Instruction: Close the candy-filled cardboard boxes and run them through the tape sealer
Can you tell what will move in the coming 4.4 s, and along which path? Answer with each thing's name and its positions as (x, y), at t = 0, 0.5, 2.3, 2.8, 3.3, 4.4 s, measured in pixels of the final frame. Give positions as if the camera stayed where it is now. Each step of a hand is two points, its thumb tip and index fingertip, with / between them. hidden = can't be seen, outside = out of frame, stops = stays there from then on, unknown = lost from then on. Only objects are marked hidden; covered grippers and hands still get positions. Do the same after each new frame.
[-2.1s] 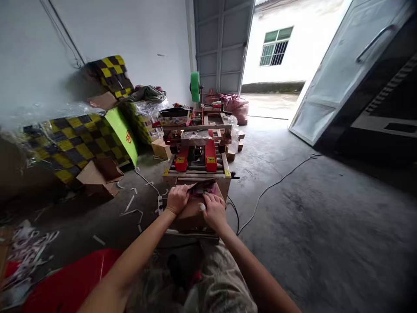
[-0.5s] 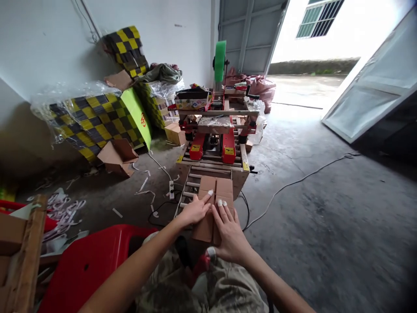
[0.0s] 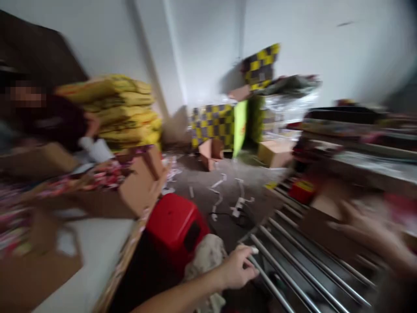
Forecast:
candy-filled cardboard box: (114, 187) (99, 199) (346, 300) (336, 292) (333, 294) (334, 282)
left hand: (253, 265)/(254, 246) (123, 189)/(116, 190) unknown

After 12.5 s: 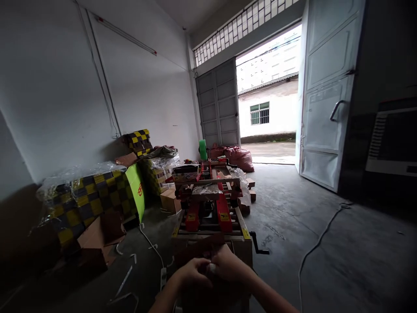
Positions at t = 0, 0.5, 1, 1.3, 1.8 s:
candy-filled cardboard box: (205, 278) (206, 285) outside outside outside
left hand: (211, 293)/(216, 268) (204, 259)/(194, 254) unknown
right hand: (212, 266)/(212, 268) (210, 263)/(209, 262) (218, 265)/(212, 256) (219, 257)/(213, 246) (218, 292)/(222, 270)

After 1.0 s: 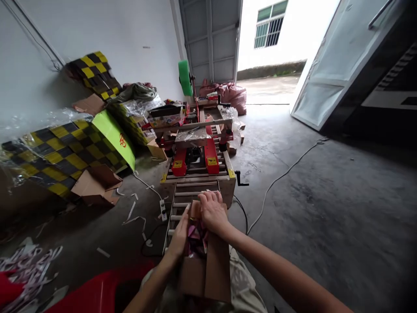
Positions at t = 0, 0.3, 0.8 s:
candy-filled cardboard box: (205, 248) (201, 245) (193, 233)
right hand: (203, 205)/(197, 198) (204, 198)/(199, 190) (202, 226)/(207, 208)

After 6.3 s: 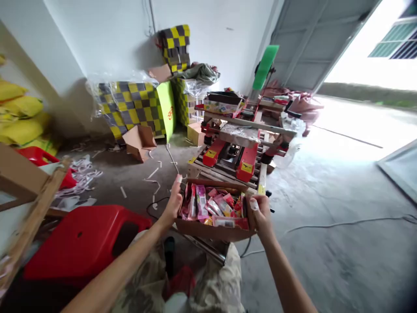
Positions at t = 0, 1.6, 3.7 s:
candy-filled cardboard box: (214, 210) (211, 225) hidden
left hand: (190, 196)/(192, 176) (213, 192)/(217, 188) unknown
right hand: (250, 197)/(250, 198) (211, 213)/(213, 199) outside

